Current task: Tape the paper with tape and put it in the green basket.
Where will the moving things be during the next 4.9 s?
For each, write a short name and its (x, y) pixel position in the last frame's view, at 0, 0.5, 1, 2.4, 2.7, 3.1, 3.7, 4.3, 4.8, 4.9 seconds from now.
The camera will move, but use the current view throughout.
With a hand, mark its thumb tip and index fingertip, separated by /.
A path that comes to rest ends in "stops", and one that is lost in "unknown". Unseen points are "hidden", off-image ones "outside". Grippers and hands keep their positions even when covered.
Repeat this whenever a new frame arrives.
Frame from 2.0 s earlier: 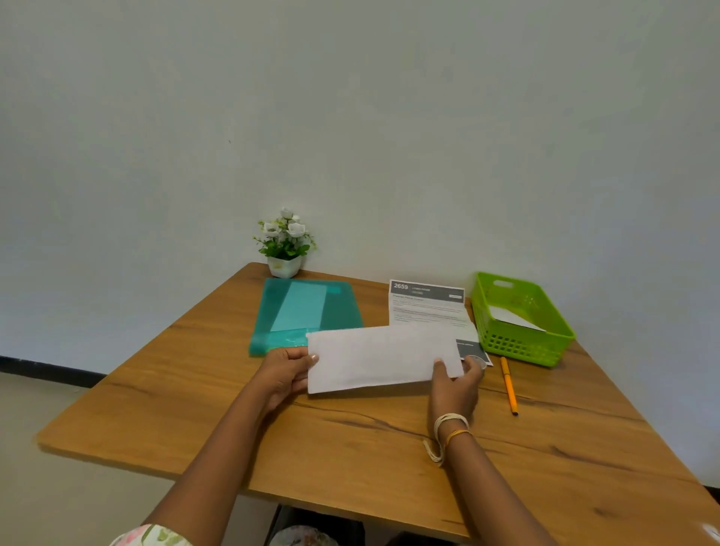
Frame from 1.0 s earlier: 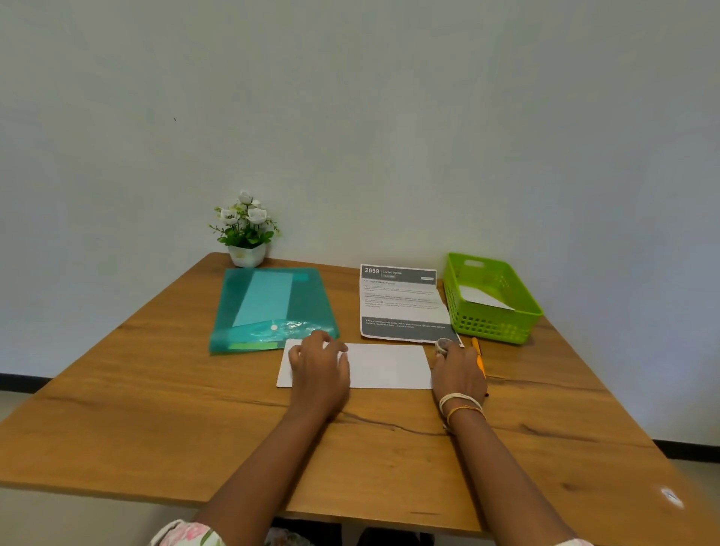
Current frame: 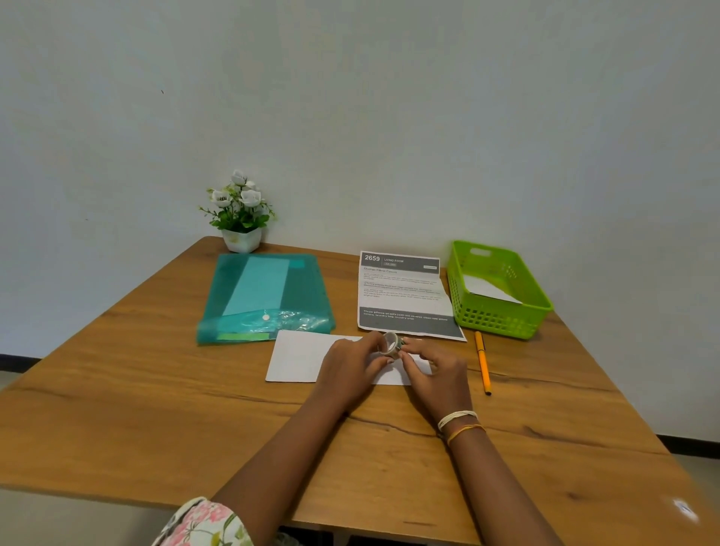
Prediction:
small roll of patterned tape: (390, 341) (388, 343) (366, 319) stops
small teal stamp-like tape piece: hidden (426, 333) (422, 338) (412, 341) (412, 347) stops
left hand: (390, 354)/(387, 340) (385, 354)/(387, 340) (366, 314)/(360, 317) (399, 352)/(404, 337) (398, 352)/(406, 342) (391, 353)/(413, 338) (392, 352)/(410, 345) (395, 352)/(409, 336) (402, 357)/(409, 336) (404, 357)/(409, 336)
right hand: (404, 356)/(402, 345) (432, 339)/(431, 338) (430, 346)/(427, 340) (420, 334)/(415, 336) (417, 339)/(413, 343) (412, 345)/(408, 343) (417, 352)/(410, 341) (414, 360)/(418, 338) stops

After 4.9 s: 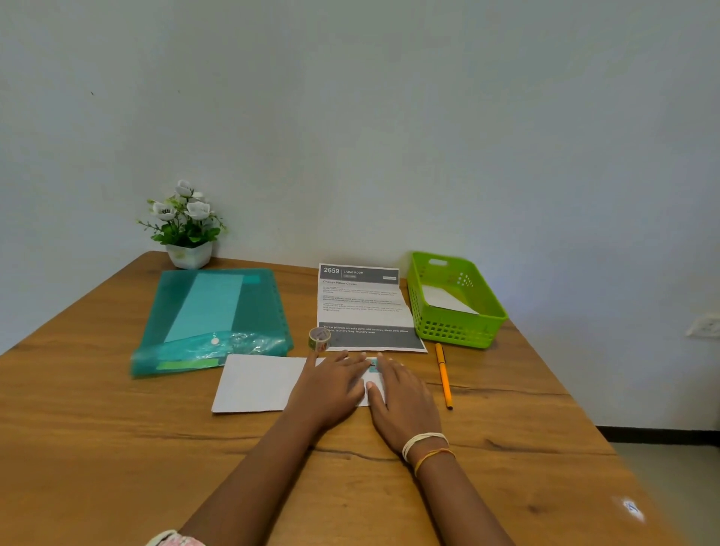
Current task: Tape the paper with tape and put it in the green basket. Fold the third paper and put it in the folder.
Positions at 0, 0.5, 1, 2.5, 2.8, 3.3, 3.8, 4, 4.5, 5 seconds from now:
white envelope: (296, 382) (296, 382) (298, 407) (418, 297) (438, 284) (447, 281) (452, 297) stops
small roll of patterned tape: (319, 339) (319, 339) (319, 339) (319, 339) (319, 339) (319, 339) (319, 339) (319, 339) (310, 335) (301, 330)
small teal stamp-like tape piece: (372, 366) (372, 366) (364, 365) (406, 238) (414, 245) (426, 258) (433, 286) hidden hidden hidden
left hand: (365, 376)/(371, 353) (363, 376)/(369, 353) (363, 394)/(331, 352) (400, 346)/(394, 344) (433, 326)/(429, 325) (433, 308)/(427, 296) (439, 313)/(437, 295) (425, 311)/(426, 293) (334, 338)/(337, 327) (301, 330)/(306, 324)
right hand: (372, 381)/(379, 355) (372, 383)/(372, 370) (381, 378)/(380, 367) (420, 332)/(416, 320) (451, 323)/(450, 321) (463, 302)/(470, 305) (469, 311)/(472, 309) (471, 295)/(472, 317) (366, 354)/(369, 339) (355, 338)/(367, 342)

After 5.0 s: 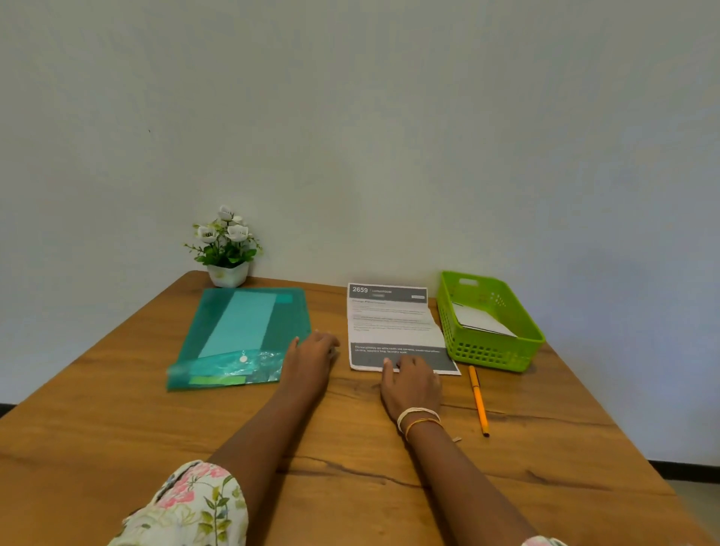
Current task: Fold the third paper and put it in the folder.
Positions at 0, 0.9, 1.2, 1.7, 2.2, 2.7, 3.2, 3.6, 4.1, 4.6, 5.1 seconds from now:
printed paper sheet with grey bands: (395, 328) (390, 356) (391, 357) (394, 353) (360, 383) (370, 381) (387, 396) (395, 398) (401, 403) (397, 406) (394, 401)
left hand: (333, 349)/(337, 344) (324, 375)/(328, 363) (323, 377)/(328, 374) (318, 369)/(325, 364) (298, 357)/(297, 357) (302, 382)/(299, 361) (328, 392)/(330, 372) (345, 401)/(343, 380) (334, 390)/(340, 373) (370, 417)/(372, 383) (358, 410)/(360, 383)
right hand: (387, 359)/(398, 363) (356, 382)/(385, 381) (367, 383)/(384, 378) (387, 372)/(386, 374) (395, 427)/(394, 417) (359, 406)/(372, 383) (378, 408)/(376, 405) (379, 411)/(384, 395) (353, 439)/(352, 410) (400, 422)/(401, 402) (369, 437)/(382, 407)

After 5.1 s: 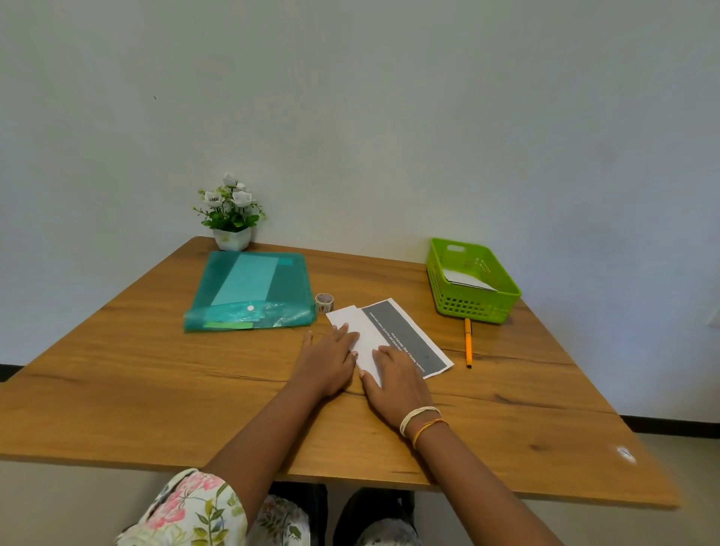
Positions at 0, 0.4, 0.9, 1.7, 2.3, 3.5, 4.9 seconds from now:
printed paper sheet with grey bands: (386, 340) (390, 343) (396, 340) (385, 341) (373, 355) (370, 327) (370, 327)
left hand: (355, 348)/(357, 328) (349, 347)/(359, 338) (341, 355)/(367, 320) (365, 354)/(373, 324) (365, 355)/(367, 332) (331, 346)/(324, 320) (268, 323)/(244, 293)
right hand: (365, 367)/(376, 346) (364, 369)/(375, 353) (363, 364)/(375, 352) (399, 354)/(406, 333) (414, 353)/(399, 335) (405, 357)/(426, 338) (328, 338)/(330, 332)

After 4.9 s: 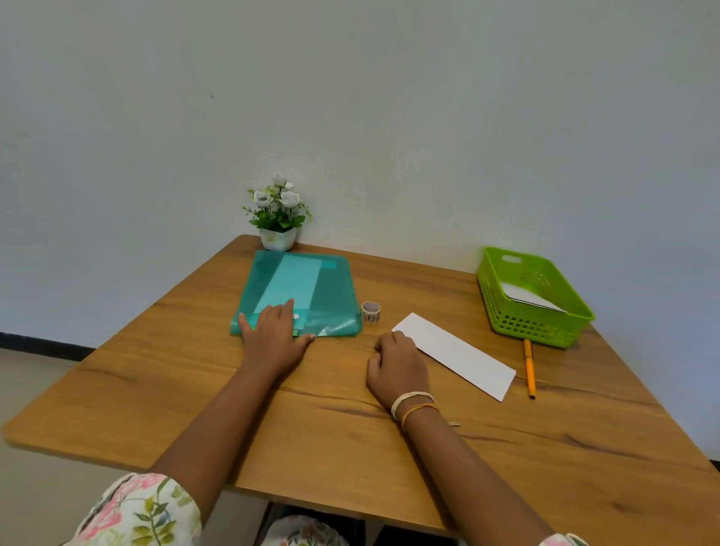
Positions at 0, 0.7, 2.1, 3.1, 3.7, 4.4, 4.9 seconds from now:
teal plastic folder: (298, 293) (294, 303) (307, 304) (314, 299) (290, 299) (278, 296) (278, 296)
white envelope with yellow flap strip: (288, 287) (288, 287) (335, 313) (376, 257) (370, 321) (349, 318) (355, 323)
left hand: (312, 331)/(289, 298) (315, 348)/(310, 347) (256, 335)/(258, 327) (303, 339)/(302, 318) (302, 338)/(280, 322) (360, 351)/(362, 339) (379, 369)/(370, 346)
right hand: (375, 352)/(376, 345) (354, 362)/(340, 351) (369, 308)/(371, 308) (433, 275)/(434, 266) (410, 360)/(396, 338) (395, 361)/(386, 350) (403, 369)/(394, 363)

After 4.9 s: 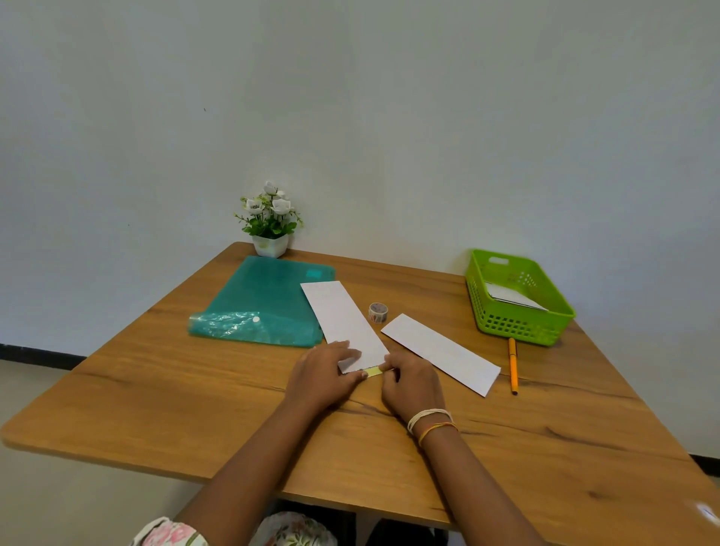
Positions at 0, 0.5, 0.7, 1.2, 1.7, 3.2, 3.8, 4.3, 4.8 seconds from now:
printed paper sheet with grey bands: (441, 352) (441, 352) (441, 352) (441, 352) (441, 352) (441, 352) (433, 369) (422, 390) (394, 397)
white envelope with yellow flap strip: (343, 324) (342, 323) (338, 323) (349, 324) (355, 316) (339, 333) (337, 323) (325, 319) (323, 316)
left hand: (366, 368)/(359, 347) (365, 358)/(361, 349) (370, 356)/(364, 352) (354, 347)/(356, 333) (335, 334)/(331, 319) (350, 320)/(354, 323) (321, 295)/(355, 311) (306, 296)/(345, 306) (303, 296)/(341, 308)
right hand: (390, 367)/(381, 362) (387, 368)/(380, 360) (385, 368)/(380, 359) (364, 366)/(384, 348) (372, 348)/(376, 349) (365, 357)/(364, 334) (415, 369)/(446, 354) (404, 390)/(401, 379) (375, 394)/(378, 401)

